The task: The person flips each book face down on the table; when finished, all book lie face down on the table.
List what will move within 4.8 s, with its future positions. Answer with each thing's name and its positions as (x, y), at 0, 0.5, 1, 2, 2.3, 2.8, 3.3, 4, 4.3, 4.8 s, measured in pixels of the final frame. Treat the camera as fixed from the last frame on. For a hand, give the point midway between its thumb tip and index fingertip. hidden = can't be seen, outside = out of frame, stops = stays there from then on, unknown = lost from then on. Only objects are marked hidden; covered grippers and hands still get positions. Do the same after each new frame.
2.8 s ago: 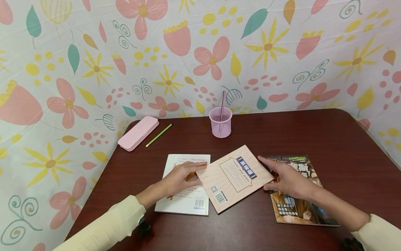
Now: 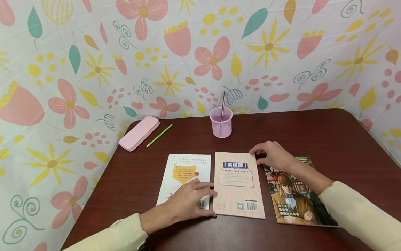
left hand: (223, 205) (224, 205) (224, 201) (229, 167) (246, 172) (279, 197) (284, 204) (285, 204) (287, 204) (290, 202)
right hand: (259, 158) (259, 159) (258, 159) (281, 156) (289, 157) (298, 157) (309, 158) (312, 161) stops

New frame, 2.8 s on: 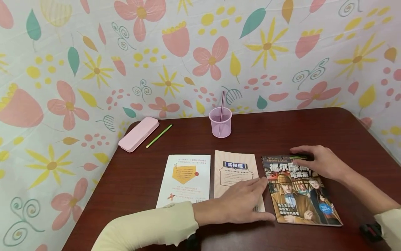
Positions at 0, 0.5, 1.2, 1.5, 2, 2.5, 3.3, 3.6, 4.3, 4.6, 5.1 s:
black detective book: (300, 189) (300, 189) (299, 189) (300, 189) (301, 188) (303, 186) (304, 187) (305, 186) (307, 184) (308, 182) (310, 181)
left hand: (278, 197) (283, 203) (285, 204) (286, 203) (290, 201) (290, 198) (291, 199) (292, 202) (295, 203) (296, 201) (299, 202)
right hand: (298, 156) (308, 157) (311, 160) (311, 160) (311, 160) (312, 160) (311, 160) (312, 160) (312, 158) (314, 156) (323, 148)

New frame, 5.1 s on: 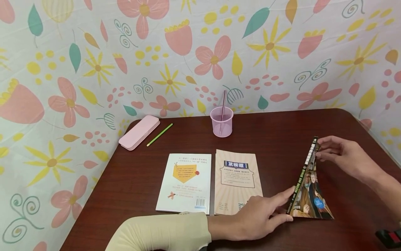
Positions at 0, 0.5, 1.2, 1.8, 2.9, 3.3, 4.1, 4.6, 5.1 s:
black detective book: (311, 181) (310, 171) (318, 157) (325, 159) (323, 165) (319, 168) (314, 174) (310, 180) (306, 182)
left hand: (301, 202) (299, 196) (297, 195) (297, 198) (291, 195) (288, 195) (289, 200) (287, 202) (287, 205)
right hand: (324, 149) (330, 140) (342, 127) (351, 124) (350, 133) (346, 139) (339, 147) (328, 149) (326, 152)

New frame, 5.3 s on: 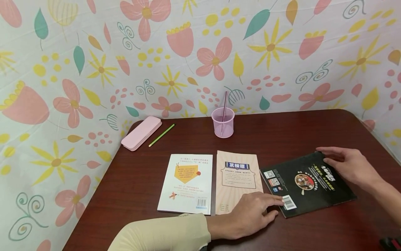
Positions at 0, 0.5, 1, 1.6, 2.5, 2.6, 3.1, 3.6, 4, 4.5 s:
left hand: (288, 207) (290, 212) (289, 198) (279, 185) (279, 182) (279, 183) (281, 183) (283, 190) (284, 195) (283, 199)
right hand: (326, 153) (326, 156) (327, 163) (336, 179) (340, 182) (340, 182) (343, 179) (343, 175) (338, 172) (330, 168)

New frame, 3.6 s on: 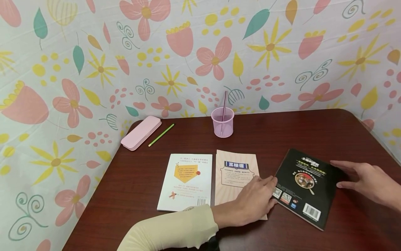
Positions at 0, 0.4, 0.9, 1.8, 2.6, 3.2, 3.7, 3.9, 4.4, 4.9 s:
black detective book: (306, 185) (304, 186) (302, 187) (299, 187) (297, 187) stops
left hand: (283, 189) (284, 194) (283, 199) (283, 203) (281, 205) (281, 205) (280, 206) (280, 206) (272, 203) (245, 190)
right hand: (342, 175) (338, 171) (330, 168) (318, 166) (313, 164) (313, 164) (310, 163) (309, 163) (311, 159) (314, 156)

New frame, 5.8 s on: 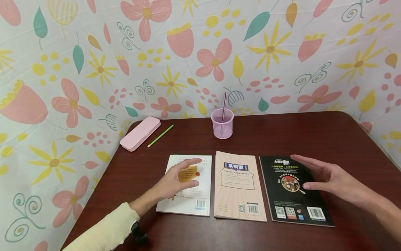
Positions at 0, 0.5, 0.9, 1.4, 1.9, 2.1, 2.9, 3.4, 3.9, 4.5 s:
left hand: (206, 171) (201, 175) (200, 179) (201, 179) (204, 179) unknown
right hand: (304, 170) (299, 176) (299, 181) (295, 183) (292, 183) (292, 183) (292, 182) (292, 182) (297, 183) (298, 182)

